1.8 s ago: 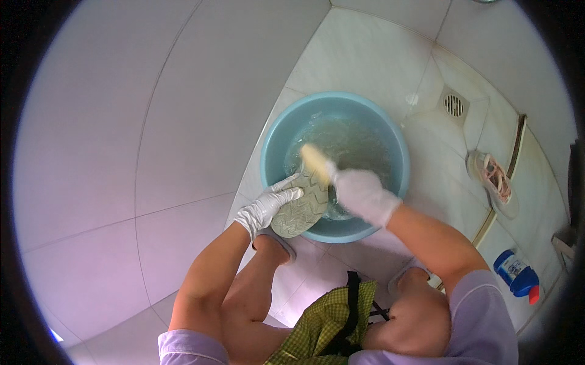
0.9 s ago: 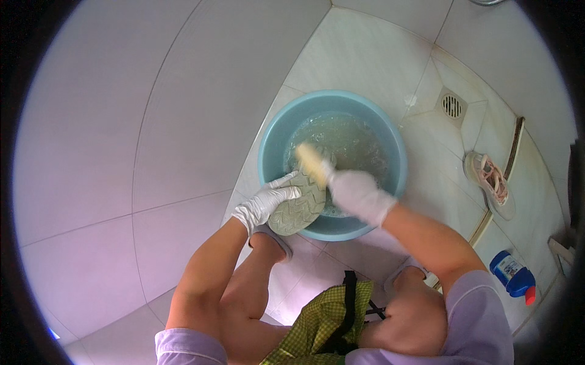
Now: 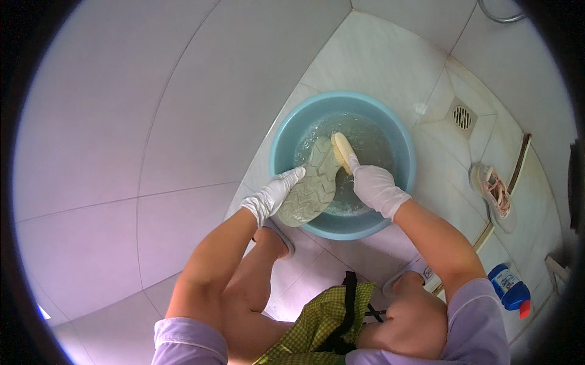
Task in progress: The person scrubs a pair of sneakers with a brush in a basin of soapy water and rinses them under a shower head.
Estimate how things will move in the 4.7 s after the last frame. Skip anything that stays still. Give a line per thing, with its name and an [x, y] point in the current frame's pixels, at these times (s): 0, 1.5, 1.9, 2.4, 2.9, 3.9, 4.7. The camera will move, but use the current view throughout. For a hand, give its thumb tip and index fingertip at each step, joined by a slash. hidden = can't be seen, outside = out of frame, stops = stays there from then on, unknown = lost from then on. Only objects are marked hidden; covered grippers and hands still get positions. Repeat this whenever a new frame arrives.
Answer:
pale sneaker with pink laces: [313, 182] [332, 170] [311, 165] [307, 169] [313, 170] [310, 170] [310, 157]
cream scrub brush: [346, 156] [370, 137] [364, 145] [331, 154] [347, 159] [315, 178] [328, 136]
left hand: [300, 170]/[307, 172] [310, 191]/[303, 149] [297, 194]/[281, 146] [302, 202]/[283, 162] [310, 200]/[285, 161] [309, 199]/[286, 171] [299, 185]/[287, 129]
right hand: [352, 190]/[347, 171] [381, 154]/[374, 153] [363, 162]/[367, 153] [343, 186]/[339, 179] [354, 181]/[353, 172] [338, 196]/[337, 189] [343, 163]/[342, 149]

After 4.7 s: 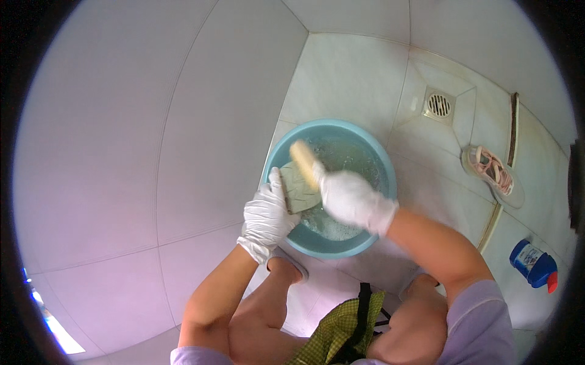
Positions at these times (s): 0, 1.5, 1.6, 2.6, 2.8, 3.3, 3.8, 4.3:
pale sneaker with pink laces: [297, 187] [288, 199] [295, 201] [301, 202] [302, 203] [307, 197] [303, 196] [302, 195]
cream scrub brush: [308, 166] [312, 201] [320, 173] [298, 212] [307, 203] [288, 189] [309, 188] [342, 167]
left hand: [293, 214]/[272, 168] [301, 214]/[270, 181] [306, 215]/[277, 184] [300, 237]/[275, 207] [301, 235]/[279, 205] [298, 231]/[281, 200] [290, 227]/[274, 192] [296, 230]/[272, 194]
right hand: [324, 187]/[325, 174] [332, 217]/[327, 200] [337, 195]/[334, 185] [329, 226]/[329, 221] [331, 218]/[332, 217] [309, 210]/[301, 191] [338, 213]/[321, 189] [350, 180]/[351, 168]

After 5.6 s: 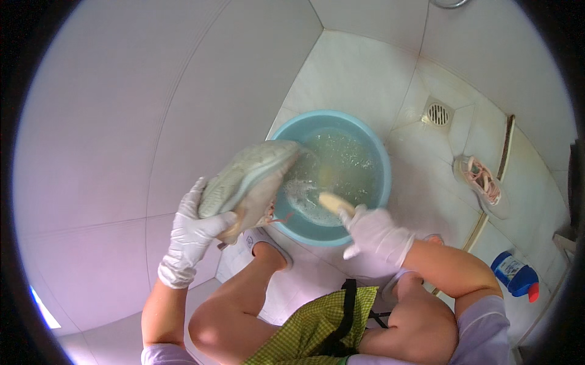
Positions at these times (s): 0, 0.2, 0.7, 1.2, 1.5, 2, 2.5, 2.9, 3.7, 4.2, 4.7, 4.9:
pale sneaker with pink laces: [249, 187] [218, 189] [193, 192] [196, 190] [197, 189] [193, 184] [307, 179] [373, 176] [372, 190] stops
cream scrub brush: [340, 208] [333, 212] [334, 175] [367, 117] [439, 106] [361, 174] [389, 167] [416, 159] [398, 172] stops
light blue plastic basin: [327, 178] [327, 171] [342, 177] [349, 163] [364, 118] [370, 137] [363, 157] stops
left hand: [236, 215]/[208, 180] [200, 224]/[177, 192] [174, 223]/[162, 197] [172, 219]/[169, 193] [174, 218]/[168, 193] [168, 215]/[169, 190] [264, 185]/[299, 195] [359, 191]/[373, 199] [264, 348]/[282, 273] [326, 257]/[351, 191] [320, 209]/[346, 157] [211, 168]/[249, 121]
right hand: [347, 223]/[351, 207] [345, 225]/[344, 211] [371, 207]/[349, 178] [405, 164]/[385, 118] [431, 137]/[437, 99] [397, 190]/[372, 176] [394, 198]/[400, 174] [414, 182]/[418, 164] unknown

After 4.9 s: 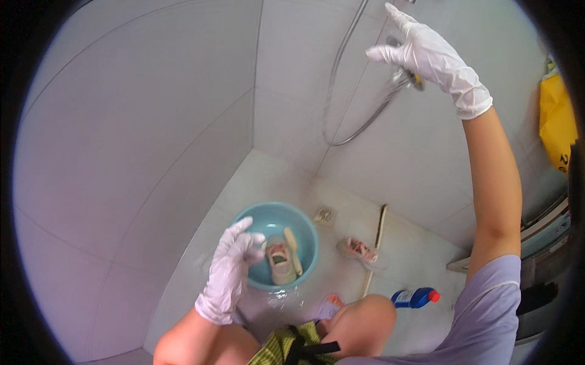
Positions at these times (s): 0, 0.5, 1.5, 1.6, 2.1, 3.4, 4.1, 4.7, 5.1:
pale sneaker with pink laces: [280, 261] [280, 261] [280, 261] [280, 261] [296, 249] [287, 240] stops
cream scrub brush: [292, 250] [292, 250] [292, 250] [292, 250] [309, 242] [295, 241] [283, 246] [291, 228] [284, 249]
light blue plastic basin: [273, 246] [273, 246] [286, 245] stops
left hand: [245, 240]/[246, 226] [234, 239]/[234, 223] [260, 270]/[253, 264] [256, 260]/[243, 250] [296, 245]/[294, 244] [283, 242]/[285, 241] stops
right hand: [383, 17]/[393, 21] [409, 87]/[403, 43] [316, 262]/[318, 252] [308, 263]/[311, 257] [303, 251]/[308, 243] [304, 255]/[302, 247] [300, 269]/[298, 257] [306, 251]/[303, 237] [302, 272]/[299, 260]

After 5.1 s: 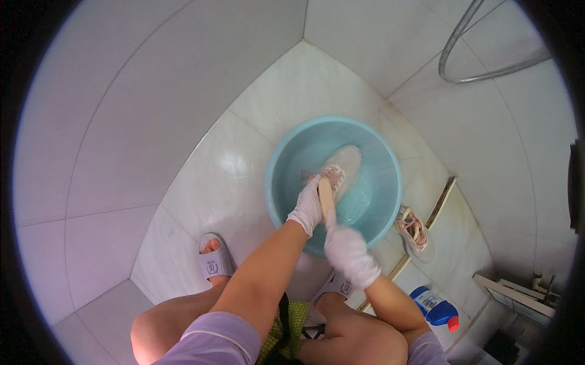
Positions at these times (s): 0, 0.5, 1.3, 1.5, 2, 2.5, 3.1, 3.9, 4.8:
pale sneaker with pink laces: [335, 176] [342, 177] [326, 188] [328, 189] [334, 193] [329, 181] [325, 176] [332, 174] [325, 182]
cream scrub brush: [327, 204] [355, 179] [335, 192] [343, 181] [360, 183] [331, 211] [332, 210] [348, 180] [367, 186]
left hand: [320, 174]/[329, 171] [327, 173]/[335, 170] [319, 185]/[319, 184] [322, 188]/[327, 187] [340, 198]/[333, 191] [319, 178]/[313, 178] [323, 177]/[317, 174] [332, 177]/[326, 174] [348, 180]/[338, 176]
right hand: [335, 229]/[336, 208] [352, 209]/[356, 188] [345, 217]/[343, 198] [348, 212]/[345, 188] [360, 206]/[363, 187] [341, 234]/[341, 216] [335, 236]/[340, 211] [347, 200]/[354, 187] [369, 200]/[373, 190]

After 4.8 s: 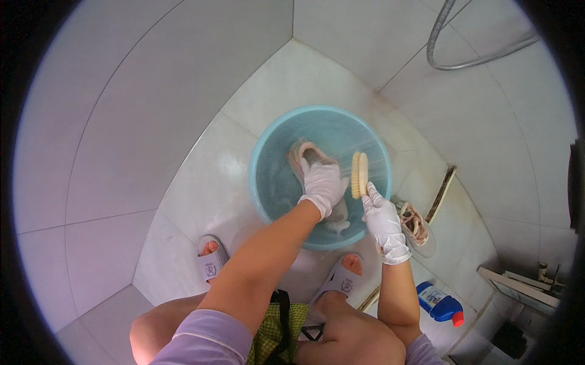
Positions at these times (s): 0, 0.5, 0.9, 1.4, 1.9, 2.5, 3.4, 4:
pale sneaker with pink laces: [319, 181] [315, 174] [325, 174] [322, 180] [330, 177] [339, 199] [324, 189] [317, 194]
cream scrub brush: [361, 182] [327, 185] [344, 169] [326, 194] [351, 180] [373, 156] [387, 185] [360, 193]
left hand: [344, 179]/[334, 175] [314, 177]/[315, 169] [322, 173]/[325, 161] [318, 178]/[318, 165] [339, 173]/[329, 163] [350, 186]/[348, 178] [339, 193]/[336, 190] [317, 180]/[318, 179]
right hand: [365, 197]/[369, 187] [330, 202]/[333, 189] [336, 186]/[341, 178] [323, 203]/[327, 201] [351, 185]/[350, 185] [367, 179]/[369, 175] [389, 205]/[394, 187] [382, 208]/[381, 200]

